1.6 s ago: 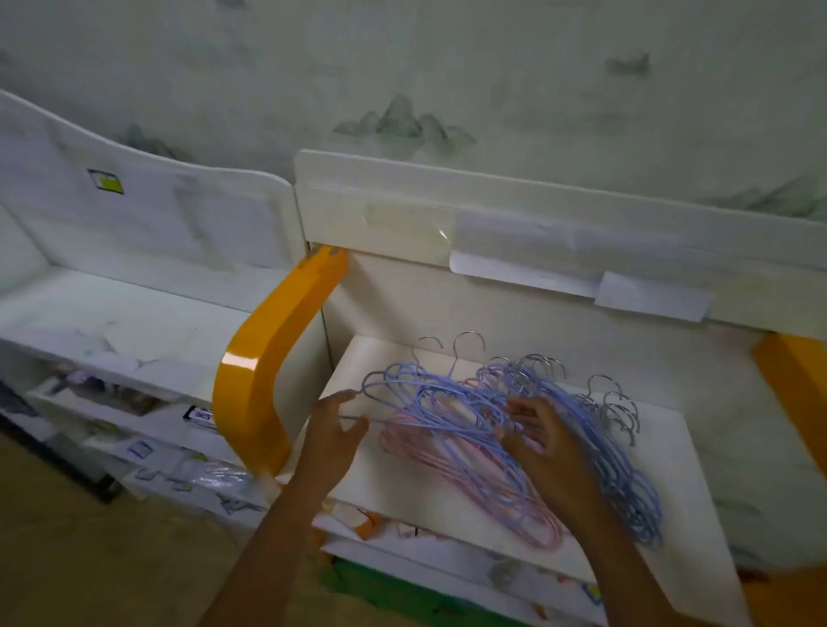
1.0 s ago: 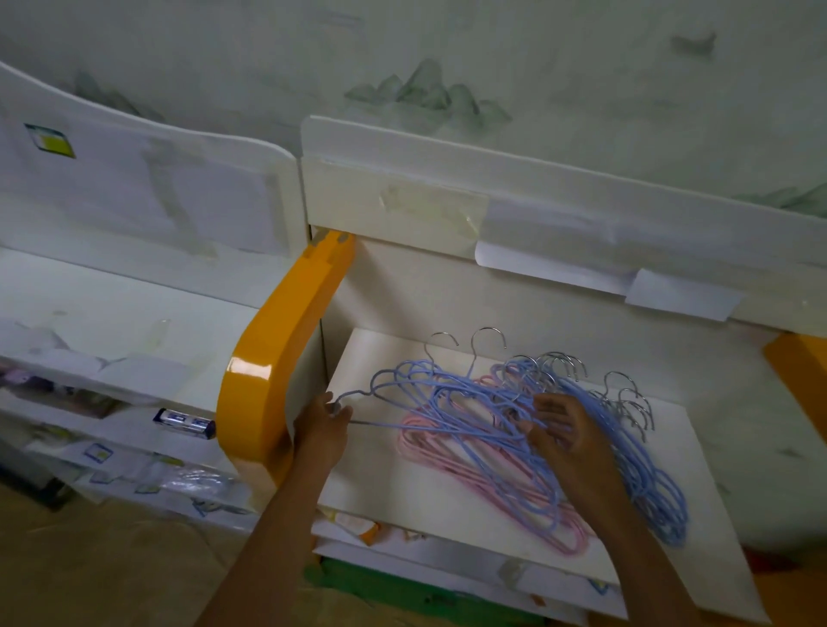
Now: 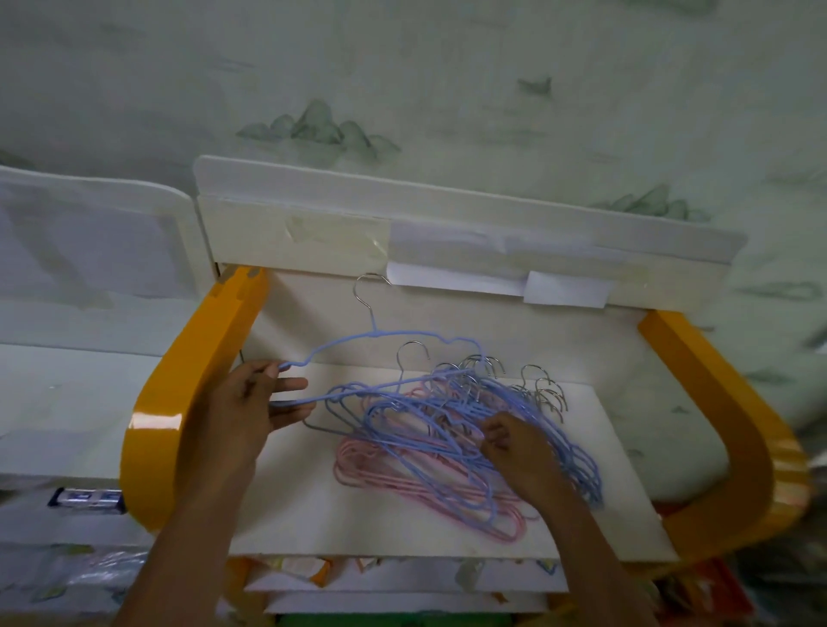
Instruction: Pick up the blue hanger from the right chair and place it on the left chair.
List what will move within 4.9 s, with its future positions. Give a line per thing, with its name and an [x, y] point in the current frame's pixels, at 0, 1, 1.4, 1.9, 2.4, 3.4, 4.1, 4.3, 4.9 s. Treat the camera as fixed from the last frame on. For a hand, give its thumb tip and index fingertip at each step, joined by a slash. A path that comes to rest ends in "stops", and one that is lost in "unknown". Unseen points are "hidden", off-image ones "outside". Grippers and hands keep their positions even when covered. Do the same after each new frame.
blue hanger: [381, 365] [375, 369] [235, 488] outside hidden outside outside outside outside
blue hanger: [411, 419] [429, 430] [333, 525] outside outside outside outside outside outside
left hand: [274, 367]/[290, 370] [220, 420]/[244, 406] outside/[12, 604] unknown
right hand: [482, 443]/[482, 434] [548, 440]/[540, 434] [487, 494]/[475, 491] [218, 573]/[189, 583] outside outside outside outside outside

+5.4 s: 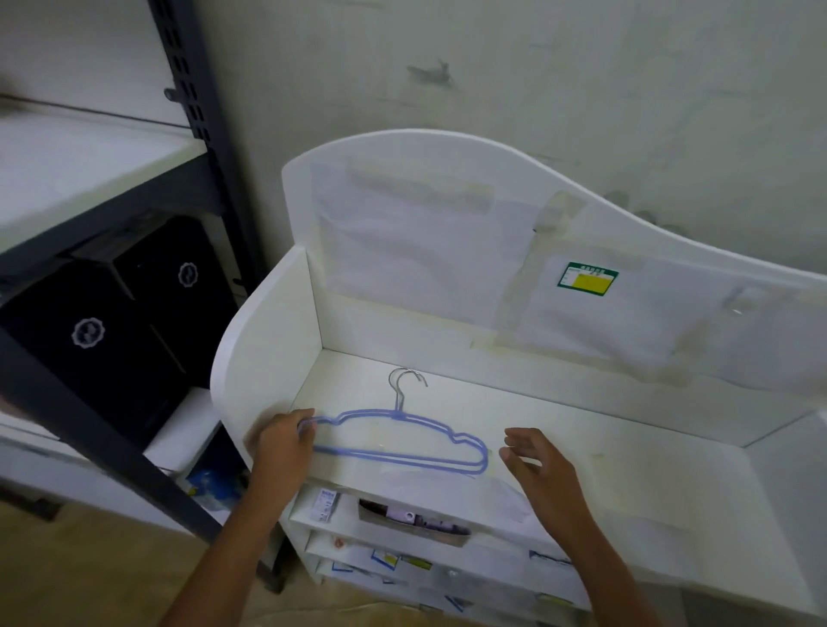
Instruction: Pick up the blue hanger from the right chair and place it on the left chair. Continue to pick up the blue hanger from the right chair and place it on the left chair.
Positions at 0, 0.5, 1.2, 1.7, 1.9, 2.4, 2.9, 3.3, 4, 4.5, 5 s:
left hand: [306, 426]/[310, 415] [368, 468]/[376, 445] [690, 623]/[704, 595] outside outside outside outside outside outside outside outside
right hand: [504, 453]/[506, 438] [537, 478]/[541, 457] outside outside outside outside outside outside outside outside outside

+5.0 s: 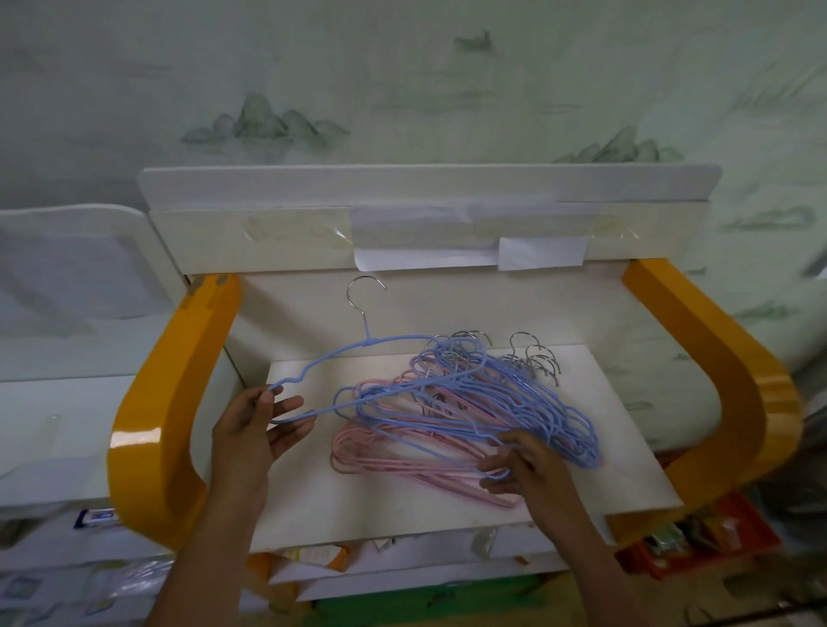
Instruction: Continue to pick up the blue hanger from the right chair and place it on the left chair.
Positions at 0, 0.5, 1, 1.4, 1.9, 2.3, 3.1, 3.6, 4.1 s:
blue hanger: [377, 371] [374, 383] [143, 504] outside outside outside outside outside outside
blue hanger: [424, 433] [433, 458] [255, 585] outside outside outside outside outside outside
left hand: [270, 394]/[282, 391] [245, 400]/[260, 398] outside outside unknown
right hand: [504, 449]/[494, 442] [555, 449]/[533, 452] [416, 547]/[390, 551] outside outside outside outside outside outside

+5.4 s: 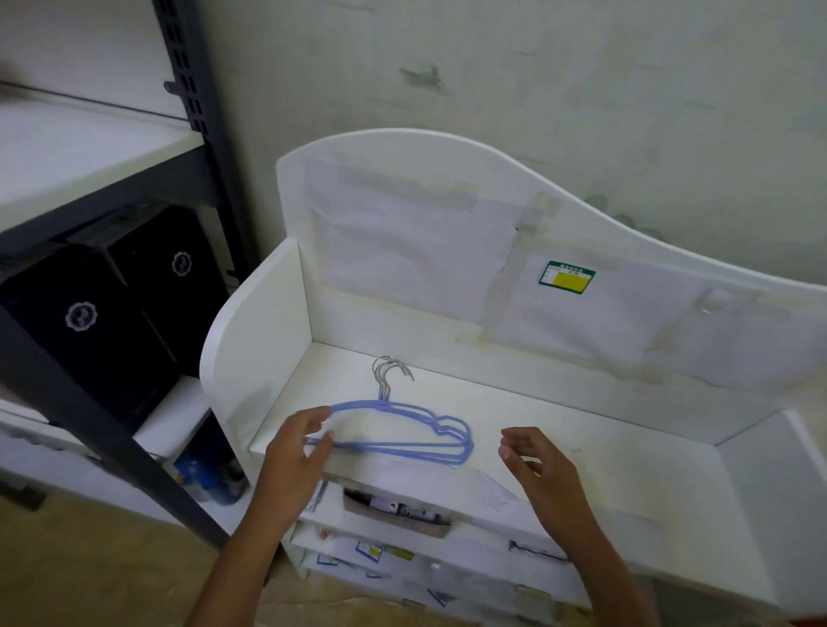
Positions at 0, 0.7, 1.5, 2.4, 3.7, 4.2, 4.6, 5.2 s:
left hand: [327, 436]/[330, 412] [596, 568]/[591, 522] outside outside outside outside outside outside
right hand: [504, 453]/[503, 441] outside/[791, 595] outside outside outside outside outside outside

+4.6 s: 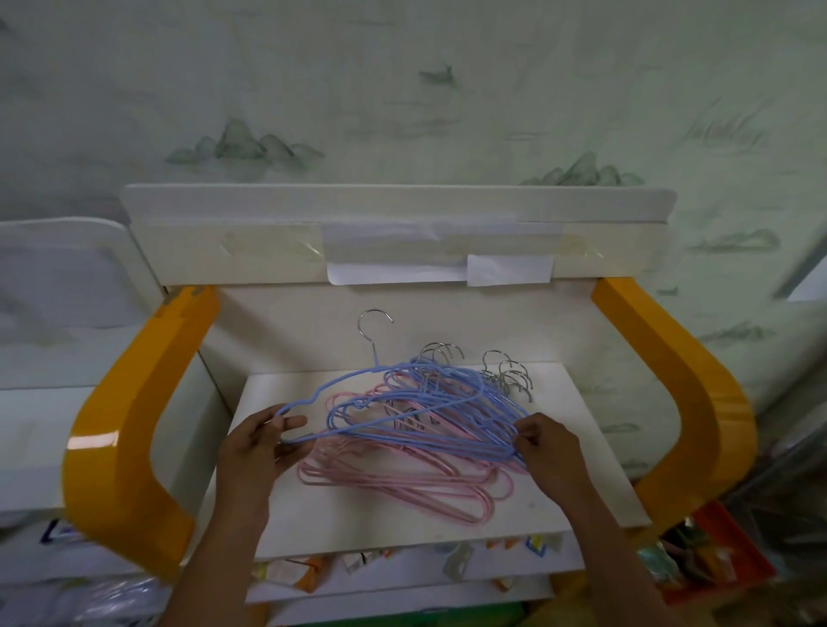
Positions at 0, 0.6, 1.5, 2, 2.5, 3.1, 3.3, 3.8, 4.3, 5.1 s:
blue hanger: [384, 398] [381, 382] [227, 450] outside hidden outside outside outside outside outside
blue hanger: [426, 424] [431, 417] [300, 495] outside outside outside outside outside outside outside
left hand: [278, 419]/[290, 410] [269, 410]/[281, 400] [39, 531]/[62, 511] outside unknown
right hand: [518, 441]/[516, 434] [532, 419]/[525, 420] [430, 463]/[419, 458] outside outside outside outside outside outside outside

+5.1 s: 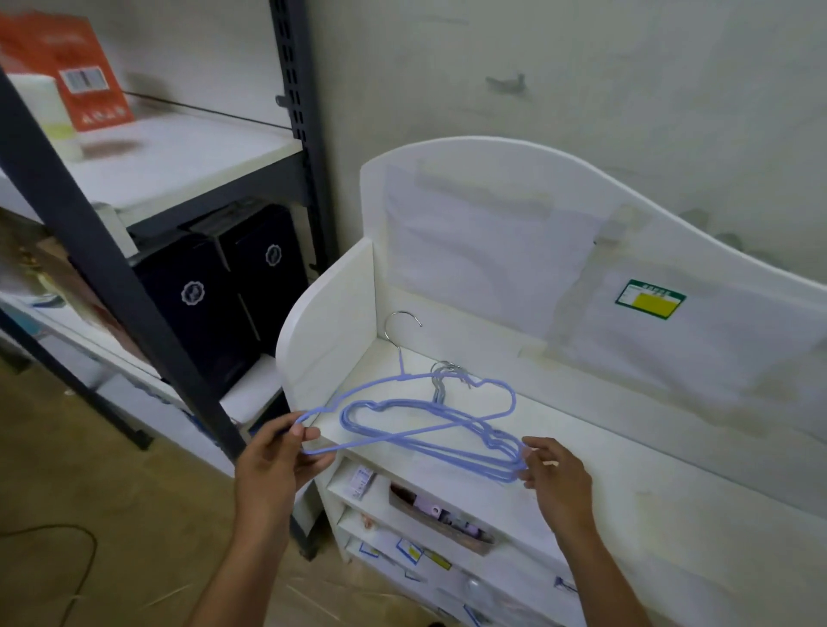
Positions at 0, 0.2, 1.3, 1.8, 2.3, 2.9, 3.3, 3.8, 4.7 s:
blue hanger: [406, 407] [418, 415] [435, 426] [434, 426] [434, 426] [434, 426] [434, 426] hidden hidden
left hand: [296, 427]/[307, 418] [315, 424]/[326, 418] [362, 418]/[362, 392] [404, 436]/[402, 410] [464, 501]/[464, 459] outside outside outside outside
right hand: [532, 455]/[524, 448] [545, 452]/[536, 443] [535, 418]/[533, 410] [542, 445]/[547, 428] [623, 551]/[635, 525] outside outside unknown

